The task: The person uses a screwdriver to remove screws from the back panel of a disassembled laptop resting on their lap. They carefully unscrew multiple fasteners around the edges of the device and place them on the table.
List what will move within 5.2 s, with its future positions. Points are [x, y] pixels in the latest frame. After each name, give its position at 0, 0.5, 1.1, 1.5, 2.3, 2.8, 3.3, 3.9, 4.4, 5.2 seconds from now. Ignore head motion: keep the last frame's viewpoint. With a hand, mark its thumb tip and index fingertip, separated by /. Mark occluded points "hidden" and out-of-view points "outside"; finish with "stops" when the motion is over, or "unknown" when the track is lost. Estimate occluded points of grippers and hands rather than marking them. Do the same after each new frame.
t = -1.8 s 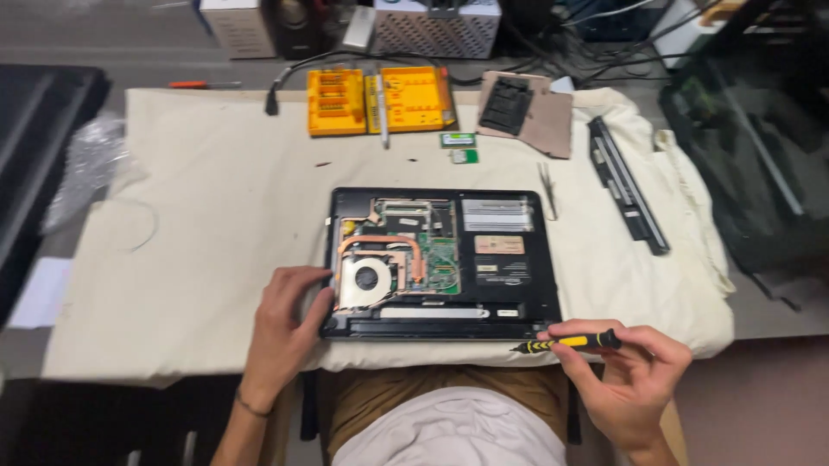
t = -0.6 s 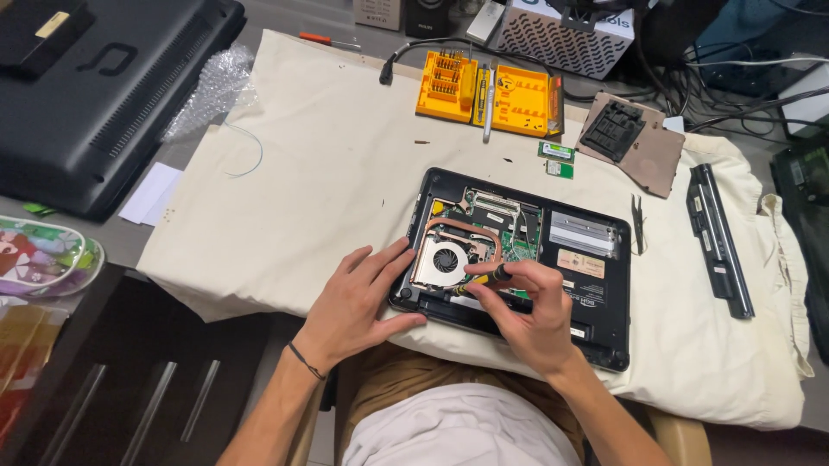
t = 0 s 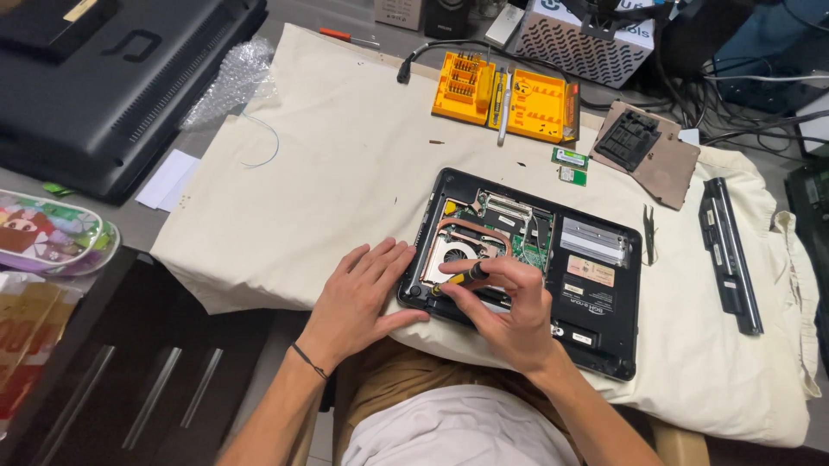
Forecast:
black and yellow screwdriver: [466, 276] [434, 278] [421, 283] [427, 291] [415, 280] [420, 277] [454, 266] [469, 284] [455, 291] [425, 300]
left hand: [429, 318]/[416, 249] [424, 318]/[410, 254] [421, 314]/[410, 257] [419, 313]/[409, 257] [423, 313]/[410, 257] [421, 315]/[408, 257] [421, 311]/[403, 251] [418, 308]/[399, 250] [421, 311]/[400, 254] [417, 312]/[402, 258]
right hand: [447, 287]/[479, 264] [421, 287]/[441, 270] [402, 285]/[420, 285] [411, 292]/[426, 286] [421, 291]/[408, 275] [420, 290]/[417, 279] [452, 280]/[484, 261] [469, 298]/[503, 281] [454, 309]/[485, 286] [428, 318]/[437, 302]

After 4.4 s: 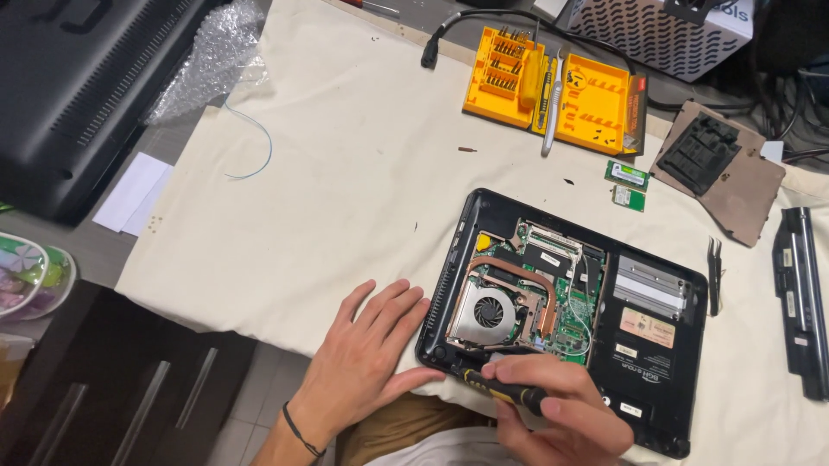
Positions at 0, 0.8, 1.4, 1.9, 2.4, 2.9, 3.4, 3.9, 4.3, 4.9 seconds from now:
black and yellow screwdriver: [505, 391] [461, 386] [457, 382] [467, 386] [468, 405] [475, 388] [459, 394] stops
left hand: [449, 375]/[424, 301] [444, 377]/[427, 307] [445, 376]/[429, 311] [446, 379]/[432, 309] [450, 382]/[437, 313] stops
right hand: [499, 404]/[556, 408] [463, 405]/[480, 400] [443, 391]/[472, 392] [470, 388]/[479, 380] [467, 405]/[468, 402] [461, 394]/[484, 391] [460, 407]/[475, 396] [457, 403]/[466, 403] [462, 405]/[474, 393] [461, 404]/[464, 399]

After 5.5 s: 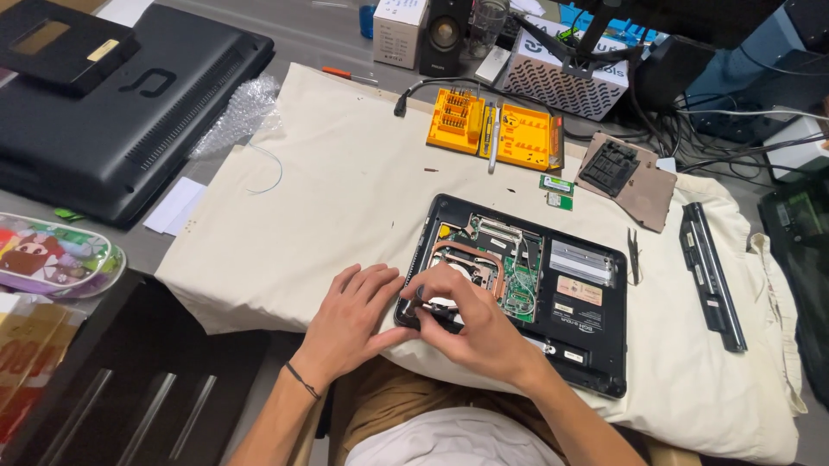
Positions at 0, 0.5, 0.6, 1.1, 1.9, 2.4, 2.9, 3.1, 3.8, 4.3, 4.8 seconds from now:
right hand: [414, 311]/[423, 302] [415, 309]/[428, 305] [419, 316]/[412, 295] [405, 320]/[427, 303] [421, 312]/[409, 285] [411, 307]/[424, 297] [393, 307]/[397, 288] [409, 303]/[401, 289] [408, 315]/[414, 289] [416, 312]/[422, 295] [414, 314]/[412, 304]

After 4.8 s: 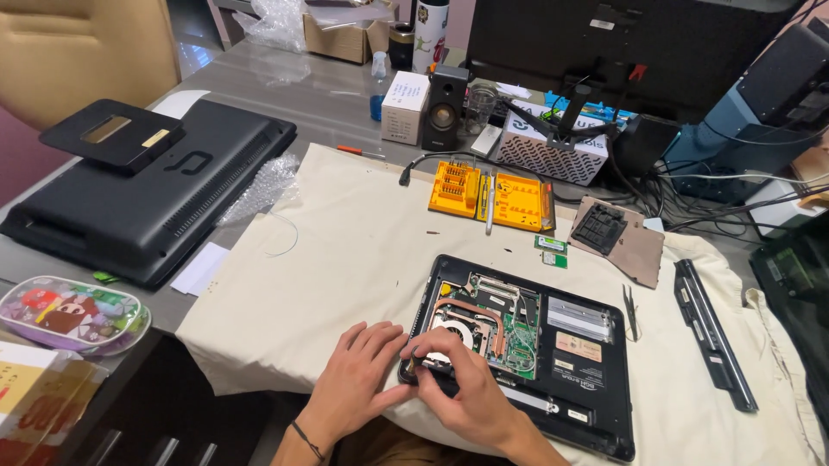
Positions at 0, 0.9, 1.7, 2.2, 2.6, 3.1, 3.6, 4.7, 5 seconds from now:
black and yellow screwdriver: [413, 362] [428, 364] [428, 354] [470, 316] [549, 216] [562, 198] [527, 234] [420, 358] [419, 356]
right hand: [419, 367]/[418, 356] [412, 370]/[418, 360] [426, 369]/[440, 350] [469, 329]/[494, 307] [550, 221]/[578, 200] [563, 195]/[591, 187] [530, 234]/[563, 217] [410, 366]/[426, 351] [406, 364]/[427, 348]

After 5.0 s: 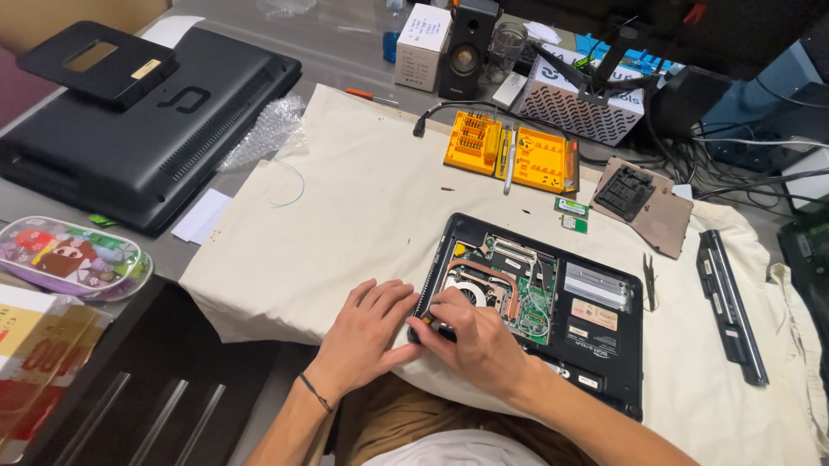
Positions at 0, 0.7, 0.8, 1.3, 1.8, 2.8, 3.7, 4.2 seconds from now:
right hand: [414, 325]/[438, 311] [428, 328]/[428, 315] [426, 330]/[428, 313] [427, 329]/[424, 319] [417, 330]/[428, 321] [424, 329]/[414, 313] [420, 322]/[425, 304] [423, 324]/[419, 301]

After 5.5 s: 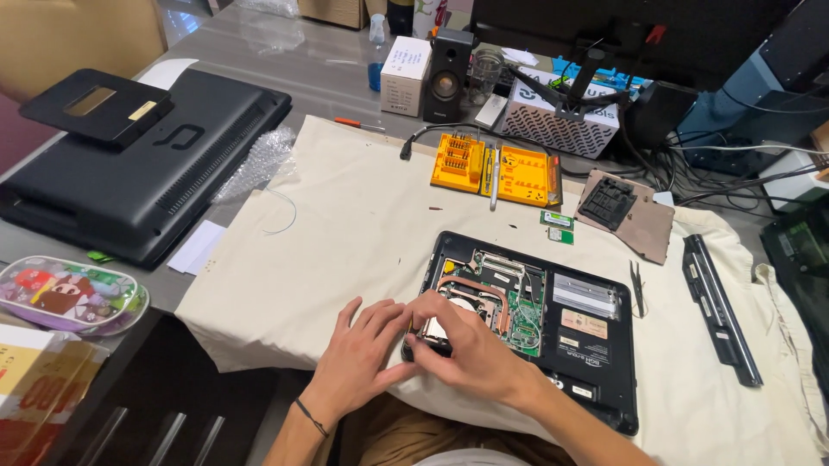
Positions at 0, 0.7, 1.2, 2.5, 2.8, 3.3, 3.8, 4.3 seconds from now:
right hand: [411, 339]/[415, 325] [401, 348]/[400, 337] [408, 330]/[399, 325] [413, 339]/[405, 325] [417, 336]/[407, 324] [413, 340]/[405, 324] [399, 333]/[403, 333] [397, 330]/[408, 319]

